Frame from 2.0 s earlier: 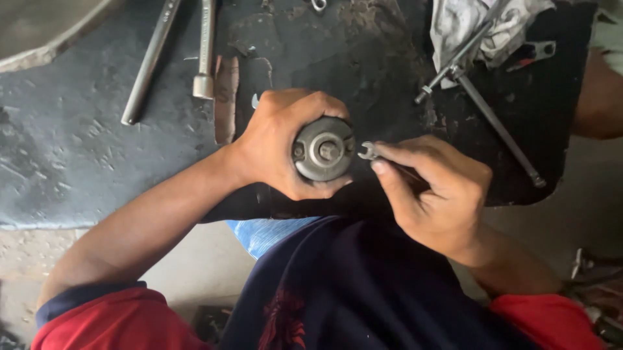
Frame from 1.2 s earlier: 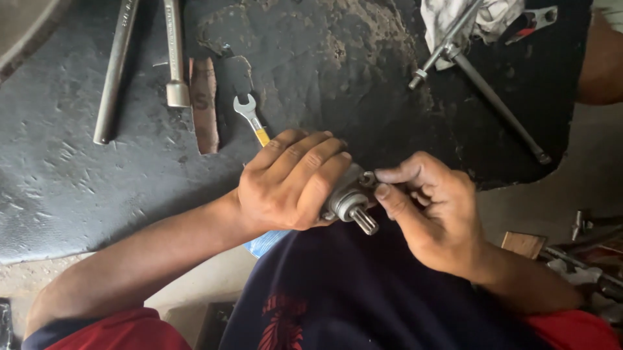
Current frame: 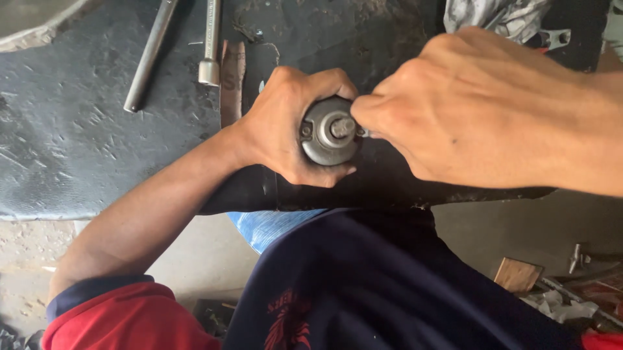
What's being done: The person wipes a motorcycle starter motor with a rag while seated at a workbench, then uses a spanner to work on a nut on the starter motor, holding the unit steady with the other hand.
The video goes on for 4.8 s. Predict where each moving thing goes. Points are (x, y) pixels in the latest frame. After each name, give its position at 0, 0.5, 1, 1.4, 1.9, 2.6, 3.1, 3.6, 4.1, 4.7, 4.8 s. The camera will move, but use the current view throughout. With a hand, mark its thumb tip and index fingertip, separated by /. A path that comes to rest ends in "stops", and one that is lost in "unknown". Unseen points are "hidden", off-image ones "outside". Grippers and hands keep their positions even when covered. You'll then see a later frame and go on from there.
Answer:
grey metal starter motor: (330, 131) (331, 136) (321, 138) (342, 140) (352, 137) (347, 145) (346, 145) (342, 143) (347, 146) (353, 146) (353, 145)
small silver open-ended spanner: (365, 132) (375, 118) (389, 171) (399, 206) (374, 203) (382, 208) (380, 208) (374, 204) (354, 209) stops
left hand: (347, 168)/(349, 113) (343, 178)/(349, 114) (342, 182)/(335, 122) (366, 176)/(346, 89) (364, 154)/(354, 99) (346, 173)/(362, 108) (345, 185)/(368, 125) (346, 187)/(370, 125) (345, 199)/(380, 120) (348, 189)/(373, 122) (347, 193)/(373, 123)
right hand: (409, 126)/(414, 122) (383, 130)/(387, 120) unknown

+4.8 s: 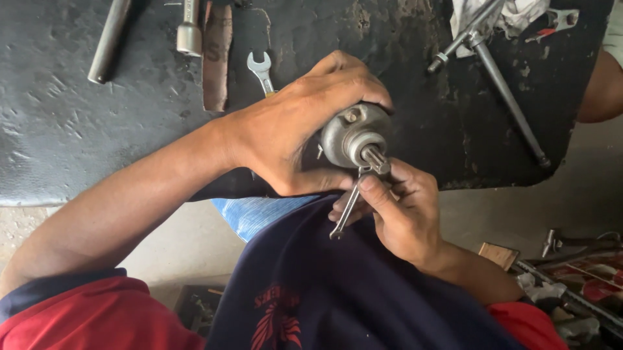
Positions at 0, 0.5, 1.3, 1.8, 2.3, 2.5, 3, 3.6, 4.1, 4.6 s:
grey metal starter motor: (355, 135) (349, 130) (300, 123) stops
small silver open-ended spanner: (350, 201) (345, 205) (333, 189) (325, 187) (318, 185) (314, 180) (314, 184) (308, 181) stops
steel T-handle socket wrench: (495, 77) (495, 77) (495, 77) (481, 74) (531, 73) (444, 186) (437, 173) (410, 162) (468, 210) (422, 170)
left hand: (345, 186)/(380, 111) (348, 187)/(378, 114) (336, 209)/(326, 223) (322, 199)/(310, 226) (314, 195)/(305, 220) (312, 193)/(304, 217) (310, 196)/(305, 217) (305, 194)/(302, 216) stops
right hand: (368, 177)/(352, 172) (368, 173)/(352, 171) (344, 170)/(350, 178) (452, 104)/(482, 85) (511, 127)/(512, 104) (455, 219)/(449, 190) (451, 225)/(448, 198) (421, 215)/(418, 187) (441, 244)/(444, 219) (430, 221)/(427, 202)

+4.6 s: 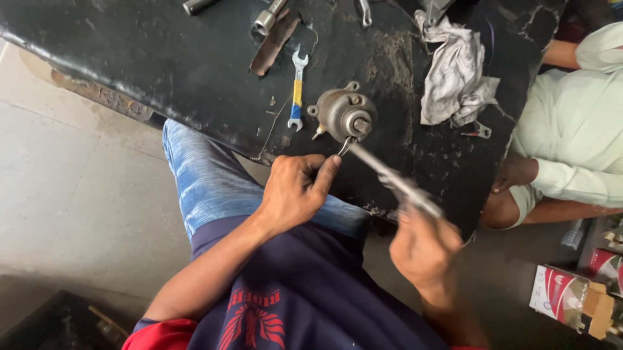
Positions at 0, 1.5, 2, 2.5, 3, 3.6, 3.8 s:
grey metal starter motor: (346, 114) (346, 114) (346, 114) (346, 114) (346, 114) (370, 128) (371, 129)
small silver open-ended spanner: (342, 152) (343, 151) (342, 150) (345, 151) (351, 165) (370, 161) (372, 162)
steel T-handle socket wrench: (400, 192) (407, 193) (400, 180) (454, 99) (455, 115) stops
left hand: (337, 157)/(318, 184) (338, 155)/(318, 181) (337, 154)/(318, 180) (338, 153)/(320, 179) (324, 138)/(326, 89) (375, 145)/(393, 95) (373, 146)/(394, 95)
right hand: (410, 208)/(414, 190) (411, 207)/(418, 187) (408, 195)/(415, 174) (441, 128)/(434, 131) (359, 159)/(347, 155) (358, 163)/(351, 168) (361, 165)/(353, 171)

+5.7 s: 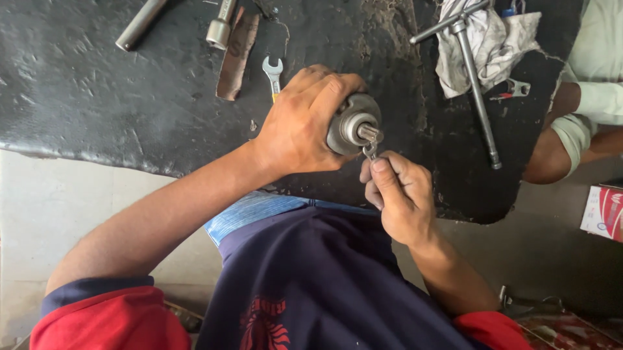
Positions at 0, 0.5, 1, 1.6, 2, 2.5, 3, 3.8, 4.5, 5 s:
grey metal starter motor: (352, 123) (355, 129) (358, 129) (362, 131) (359, 126) (359, 120) (365, 124) (357, 114) (348, 108) (350, 114)
small silver open-ended spanner: (374, 163) (376, 161) (376, 157) (378, 157) (377, 158) (402, 157) (398, 165) (385, 140) (391, 174) (391, 160)
left hand: (360, 132)/(358, 86) (363, 133)/(359, 88) (361, 131)/(358, 87) (357, 137)/(360, 88) (357, 139)/(357, 92) (358, 144)/(356, 83) (359, 133)/(355, 83) (359, 131)/(356, 88) (350, 144)/(345, 87) (361, 136)/(341, 84)
right hand: (377, 160)/(365, 182) (378, 157)/(369, 180) (378, 158)/(366, 184) (376, 154)/(373, 180) (374, 161)/(376, 174) (386, 146)/(391, 135) (378, 151)/(388, 146) (380, 144)/(385, 146) (369, 163)/(378, 149) (373, 150)/(382, 140)

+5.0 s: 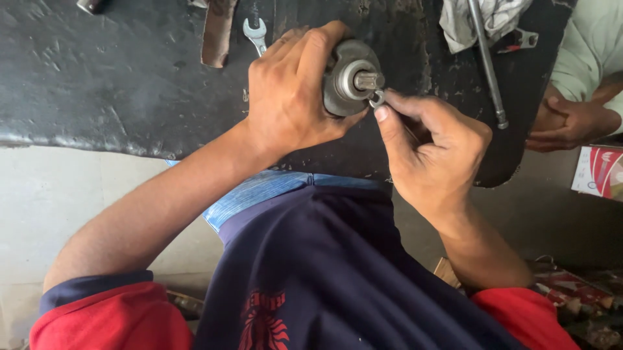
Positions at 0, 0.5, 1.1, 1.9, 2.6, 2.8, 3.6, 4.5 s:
grey metal starter motor: (350, 79) (356, 81) (349, 87) (346, 86) (355, 78) (361, 71) (354, 66) (368, 69)
small silver open-ended spanner: (401, 117) (400, 116) (378, 116) (403, 109) (364, 107) (369, 102) (380, 96) (379, 95)
right hand: (380, 107)/(390, 96) (382, 105)/(392, 113) (373, 112)/(386, 111) (406, 108)/(417, 100) (389, 107)/(378, 100) (391, 108)/(382, 97) (390, 91)/(387, 85) (391, 95)/(408, 104)

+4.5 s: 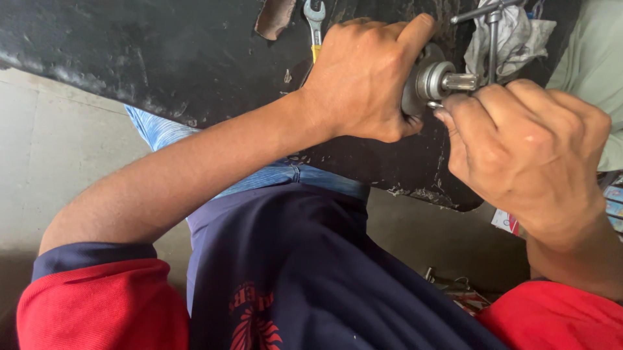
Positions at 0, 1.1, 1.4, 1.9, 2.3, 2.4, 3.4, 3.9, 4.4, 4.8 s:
grey metal starter motor: (424, 81) (413, 87) (415, 112) (416, 117) (421, 115) (420, 114) (421, 74) (410, 87) (418, 76) (414, 84)
small silver open-ended spanner: (438, 106) (455, 141) (466, 139) (456, 148) (441, 130) (440, 129) (480, 94) (446, 117) (494, 104) (470, 115)
left hand: (413, 113)/(414, 42) (423, 115)/(431, 43) (423, 118)/(436, 66) (431, 133)/(421, 75) (436, 130)/(420, 74) (434, 131)/(418, 74) (428, 107)/(446, 50) (411, 127)/(430, 77) (426, 115)/(441, 57) (422, 109)/(433, 51)
right hand: (448, 108)/(466, 119) (453, 134)/(459, 124) (456, 127)/(465, 114) (443, 134)/(448, 133) (440, 129)/(447, 130) (439, 128)/(446, 128) (468, 102)/(475, 88) (439, 118)/(450, 112) (476, 97)/(486, 88) (456, 102)/(461, 97)

